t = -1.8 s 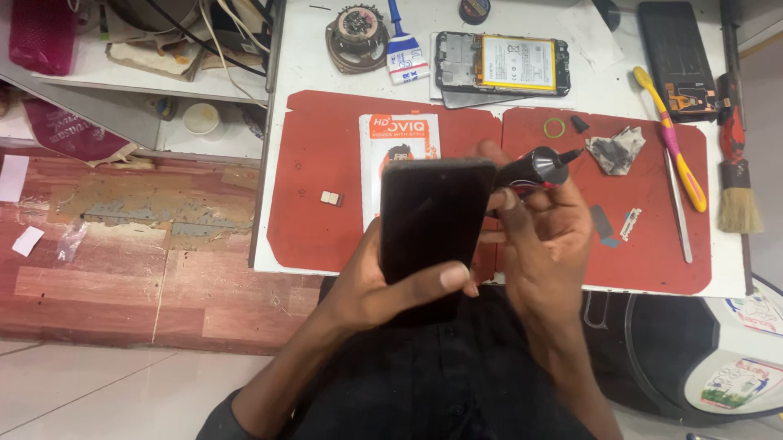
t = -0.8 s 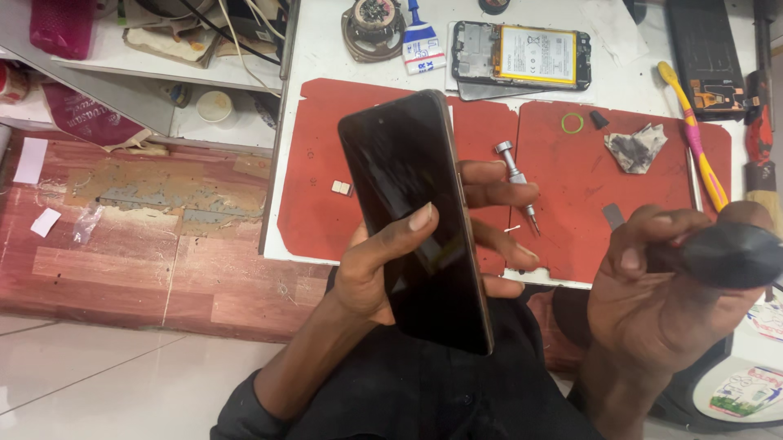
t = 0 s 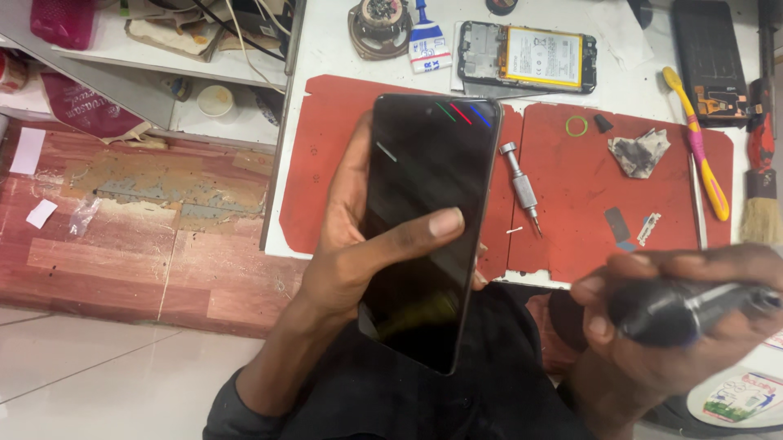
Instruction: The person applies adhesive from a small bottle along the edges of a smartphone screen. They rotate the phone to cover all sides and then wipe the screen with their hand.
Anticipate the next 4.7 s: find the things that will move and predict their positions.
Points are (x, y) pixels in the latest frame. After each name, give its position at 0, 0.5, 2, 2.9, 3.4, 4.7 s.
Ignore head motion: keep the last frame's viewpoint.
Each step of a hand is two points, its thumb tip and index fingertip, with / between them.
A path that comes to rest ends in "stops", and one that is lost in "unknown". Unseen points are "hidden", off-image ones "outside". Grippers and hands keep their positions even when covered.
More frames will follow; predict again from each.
black-screen smartphone with orange back: (426, 227) (455, 248) (477, 296) stops
black adhesive tube with nozzle: (688, 309) (711, 305) (694, 304) (692, 308) (687, 311) (686, 318)
left hand: (452, 219)/(425, 113) (486, 279)/(480, 176) (456, 296)/(520, 246) (432, 302)/(528, 239) (451, 301)/(523, 249) (451, 298)/(528, 248)
right hand: (617, 284)/(698, 232) (735, 341)/(721, 260) (652, 266)/(694, 242) (681, 312)/(694, 257) (632, 274)/(662, 233) (662, 273)/(690, 253)

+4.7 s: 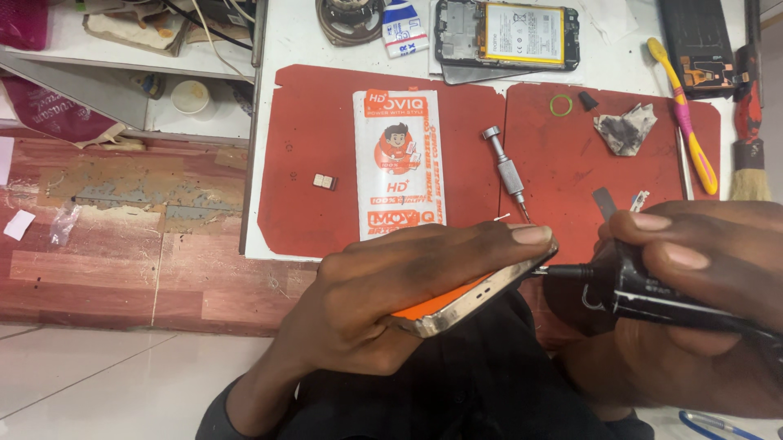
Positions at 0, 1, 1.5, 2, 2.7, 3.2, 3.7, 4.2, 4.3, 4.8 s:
black-screen smartphone with orange back: (467, 296) (461, 292) (454, 261) (434, 268) (438, 270) (443, 268) (447, 267) (446, 266) (446, 267) (438, 270)
black adhesive tube with nozzle: (679, 303) (682, 287) (709, 272) (681, 259) (673, 263) (672, 272) (674, 272) (680, 275) stops
left hand: (439, 296)/(514, 242) (429, 301)/(510, 237) (463, 294)/(479, 205) (457, 289)/(460, 177) (457, 299)/(462, 193) (460, 310)/(461, 216) (462, 311)/(466, 224) (459, 308)/(462, 224) (459, 311)/(460, 227) (455, 304)/(467, 202)
right hand: (654, 258)/(682, 236) (642, 240)/(683, 224) (628, 264)/(686, 229) (622, 257)/(687, 220) (619, 252)/(686, 211) (619, 254)/(684, 211) (617, 254)/(686, 210) (621, 253)/(688, 207) stops

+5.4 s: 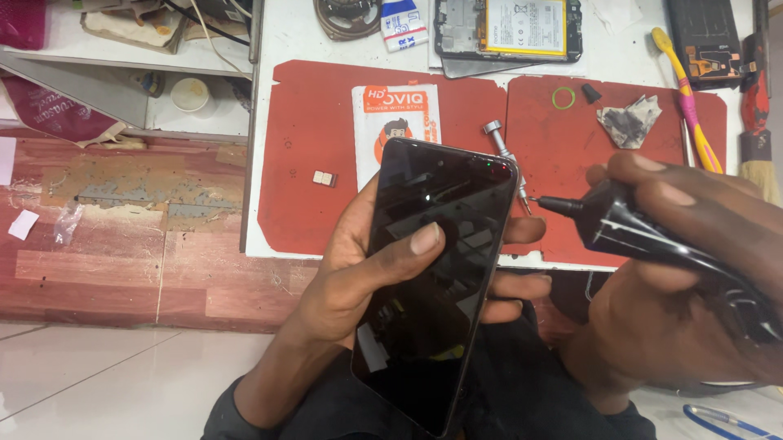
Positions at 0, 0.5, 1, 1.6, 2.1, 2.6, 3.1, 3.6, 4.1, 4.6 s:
black-screen smartphone with orange back: (432, 279) (433, 279) (434, 280) (434, 274) (431, 269) (430, 264) stops
black adhesive tube with nozzle: (663, 247) (642, 241) (657, 238) (638, 237) (617, 234) (620, 231) (612, 226) (607, 223) (588, 237) (590, 227)
left hand: (435, 228)/(473, 164) (439, 227)/(478, 160) (444, 235)/(463, 164) (444, 234)/(463, 164) (443, 228)/(464, 156) (442, 223)/(458, 154) (444, 221)/(457, 151) (443, 220)/(460, 155) (438, 217)/(456, 154) (439, 219)/(453, 151)
right hand: (618, 248)/(679, 190) (613, 240)/(632, 167) (600, 240)/(657, 164) (656, 200)/(658, 163) (610, 215)/(609, 179) (603, 199)/(627, 178) (596, 195)/(623, 179) (589, 189)/(613, 180) (593, 200)/(597, 178) (592, 194)/(597, 177)

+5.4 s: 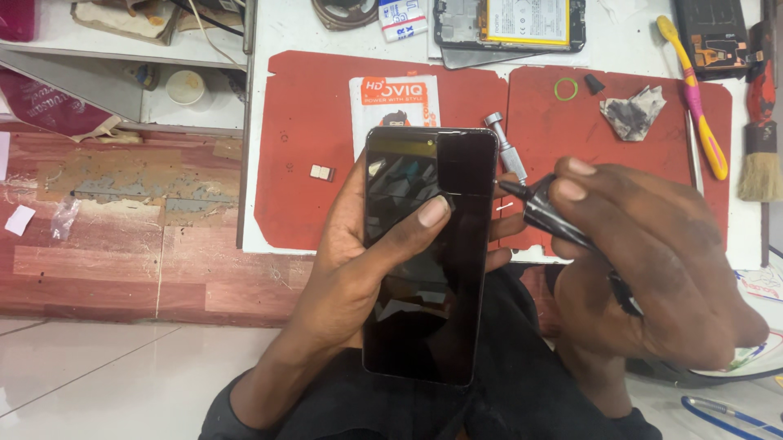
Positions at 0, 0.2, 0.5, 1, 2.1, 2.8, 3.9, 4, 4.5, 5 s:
black adhesive tube with nozzle: (575, 233) (574, 232) (576, 215) (574, 214) (579, 221) (572, 233) (577, 221) (578, 223) (581, 220) (581, 229)
right hand: (589, 212)/(577, 175) (589, 212)/(576, 181) (590, 188)/(579, 170) (576, 170)/(576, 166) (575, 182)/(584, 175) (585, 217)/(577, 191) (583, 201)/(580, 178) (585, 200)/(582, 181) (578, 189)/(587, 169) (593, 217)/(583, 181)

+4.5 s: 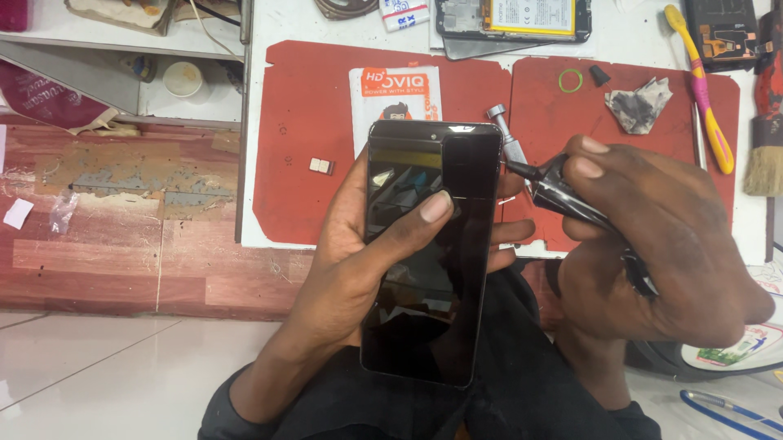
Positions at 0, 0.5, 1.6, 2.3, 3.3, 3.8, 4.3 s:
black adhesive tube with nozzle: (586, 215) (586, 224) (577, 235) (574, 249) stops
right hand: (583, 183)/(592, 162) (597, 212)/(588, 175) (578, 200)/(571, 171) (570, 234)/(573, 209) (577, 239)/(567, 197) (577, 240)/(567, 198) (565, 221)/(571, 200)

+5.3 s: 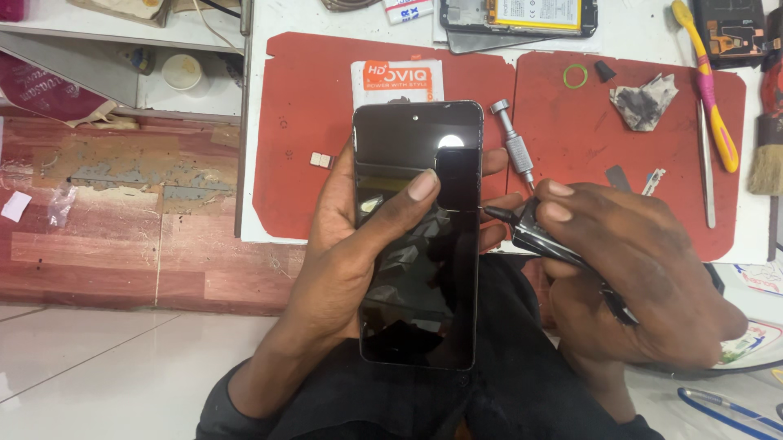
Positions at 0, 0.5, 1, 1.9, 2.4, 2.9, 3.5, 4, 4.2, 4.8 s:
black adhesive tube with nozzle: (568, 252) (570, 255) (570, 252) (569, 242) (567, 259) (563, 268) (563, 261) (567, 265) (563, 268) (564, 271)
right hand: (519, 222)/(540, 170) (535, 248)/(565, 214) (537, 232)/(560, 212) (550, 227)/(566, 205) (527, 238)/(552, 203) (534, 243)/(559, 225) (525, 247)/(555, 223) (538, 244)/(560, 226) (532, 242)/(555, 222) (529, 252)/(558, 227)

